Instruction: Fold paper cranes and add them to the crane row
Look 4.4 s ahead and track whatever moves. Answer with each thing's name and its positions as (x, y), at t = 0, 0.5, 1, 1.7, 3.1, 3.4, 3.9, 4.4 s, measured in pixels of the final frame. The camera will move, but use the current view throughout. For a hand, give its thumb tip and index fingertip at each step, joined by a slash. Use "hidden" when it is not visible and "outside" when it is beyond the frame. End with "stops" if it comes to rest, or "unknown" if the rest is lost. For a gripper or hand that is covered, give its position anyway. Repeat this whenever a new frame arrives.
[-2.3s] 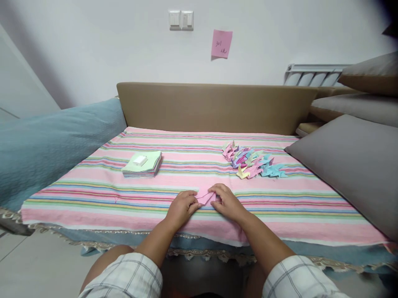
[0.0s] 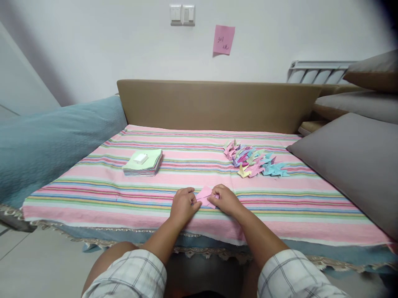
pink origami paper: (205, 196) (208, 197) (210, 197) (211, 197) (201, 198) (200, 198) (196, 199) (200, 199)
left hand: (199, 203)/(195, 206) (200, 202)/(203, 201) (204, 207)/(211, 205) (203, 206)/(211, 205) (193, 201)/(189, 203) (192, 202)/(189, 204) (187, 203)/(189, 201) (196, 215)/(206, 207)
right hand: (209, 198)/(212, 199) (213, 196)/(215, 198) (216, 196)/(218, 196) (227, 189)/(221, 186) (205, 202)/(203, 203) (205, 202)/(204, 203) (204, 203)/(199, 196) (205, 203)/(200, 197)

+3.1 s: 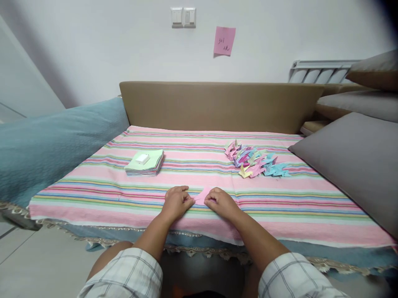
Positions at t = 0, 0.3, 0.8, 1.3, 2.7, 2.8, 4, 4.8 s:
pink origami paper: (201, 198) (201, 198) (197, 199) (201, 199) (199, 200) (203, 199) (209, 197) (210, 197)
left hand: (194, 201)/(190, 203) (193, 202)/(190, 204) (188, 203)/(190, 201) (197, 215)/(207, 207) (194, 211)/(195, 207) (196, 214)/(201, 208) (202, 217)/(209, 207) (200, 221)/(209, 207)
right hand: (206, 202)/(204, 203) (206, 202)/(205, 203) (205, 203)/(200, 196) (206, 203)/(201, 197) (206, 203)/(200, 197) (207, 203)/(200, 197) (220, 196)/(218, 189) (225, 193)/(219, 190)

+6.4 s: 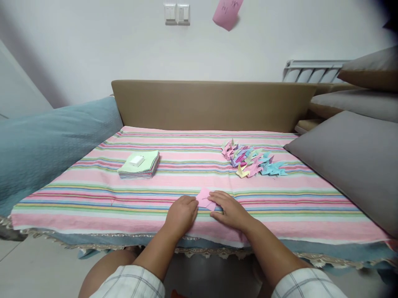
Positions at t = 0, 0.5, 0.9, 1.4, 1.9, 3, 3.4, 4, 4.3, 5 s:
pink origami paper: (205, 199) (205, 200) (204, 200) (205, 203) (205, 207) (207, 206) (207, 205) (208, 205) (208, 206) (196, 201)
left hand: (197, 206)/(199, 205) (198, 205)/(199, 205) (200, 205)/(200, 196) (203, 200)/(197, 190) (198, 202)/(198, 194) (205, 221)/(207, 212) (204, 221)/(207, 212) (204, 221)/(207, 212) (208, 227)/(207, 212) (185, 205)/(189, 205)
right hand: (212, 214)/(206, 199) (208, 212)/(204, 198) (212, 203)/(205, 200) (210, 197)/(204, 198) (208, 199)/(208, 195) (212, 202)/(204, 194) (211, 201)/(208, 186) (212, 201)/(208, 194) (211, 201)/(207, 189) (206, 205)/(201, 202)

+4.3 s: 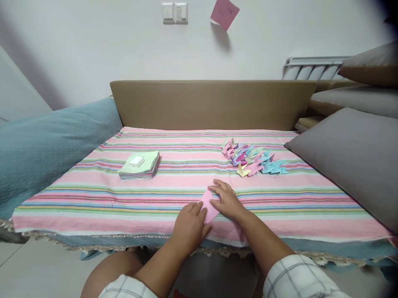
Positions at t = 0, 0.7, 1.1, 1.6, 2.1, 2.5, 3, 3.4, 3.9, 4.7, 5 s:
pink origami paper: (209, 206) (196, 201) (194, 201) (195, 202) (195, 203) (194, 204) (192, 204) (192, 203) (193, 202) (198, 200) (202, 199)
left hand: (209, 226)/(208, 212) (186, 205)/(190, 205) (181, 206)/(187, 197) (185, 203)/(188, 198) (188, 206)/(193, 203) (188, 205)/(194, 199) (197, 221)/(196, 201) (196, 220)/(195, 198) (197, 220)/(196, 196) (199, 215)/(198, 205) (200, 212)/(200, 208)
right hand: (212, 201)/(207, 189) (207, 204)/(202, 202) (205, 203)/(202, 201) (204, 202)/(202, 201) (202, 206)/(199, 200) (202, 208)/(198, 201) (202, 208)/(198, 201) (201, 208)/(199, 202) (201, 209)/(199, 201) (202, 207)/(202, 204) (204, 208)/(204, 186)

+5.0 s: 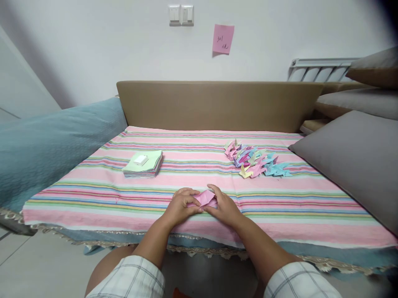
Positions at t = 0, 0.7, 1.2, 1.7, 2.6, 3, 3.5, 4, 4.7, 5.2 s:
left hand: (202, 211)/(202, 208) (204, 211)/(205, 206) (205, 211)/(205, 207) (195, 200)/(194, 201) (190, 208)/(195, 203) (192, 211)/(191, 208) (200, 214)/(196, 203) (207, 212)/(205, 205) (205, 202)/(208, 199) (206, 204)/(210, 202)
right hand: (206, 207)/(207, 186) (207, 208)/(203, 204) (206, 210)/(200, 206) (206, 207)/(203, 207) (206, 206)/(203, 209) (206, 207)/(204, 206) (208, 206)/(207, 208) (211, 200)/(208, 200) (215, 198)/(213, 197) (214, 198)/(212, 198)

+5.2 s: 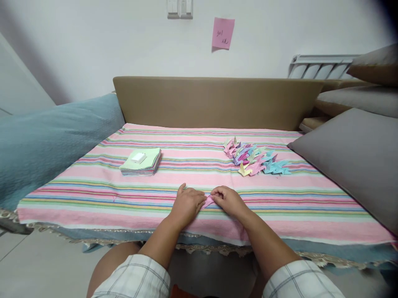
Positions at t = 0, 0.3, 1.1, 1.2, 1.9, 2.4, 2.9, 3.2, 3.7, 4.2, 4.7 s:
left hand: (205, 202)/(208, 201) (205, 202)/(209, 199) (204, 201)/(207, 201) (205, 201)/(207, 201) (204, 203)/(207, 203) (208, 225)/(209, 204) (207, 230)/(209, 204) (206, 230)/(209, 203) stops
right hand: (213, 196)/(211, 196) (212, 197)/(212, 198) (213, 200)/(211, 196) (212, 200)/(211, 198) (213, 199)/(210, 200) (212, 199)/(210, 199) (214, 199)/(210, 199) (218, 199)/(216, 197) (219, 199)/(217, 198) (217, 197)/(217, 202) (215, 198)/(216, 202)

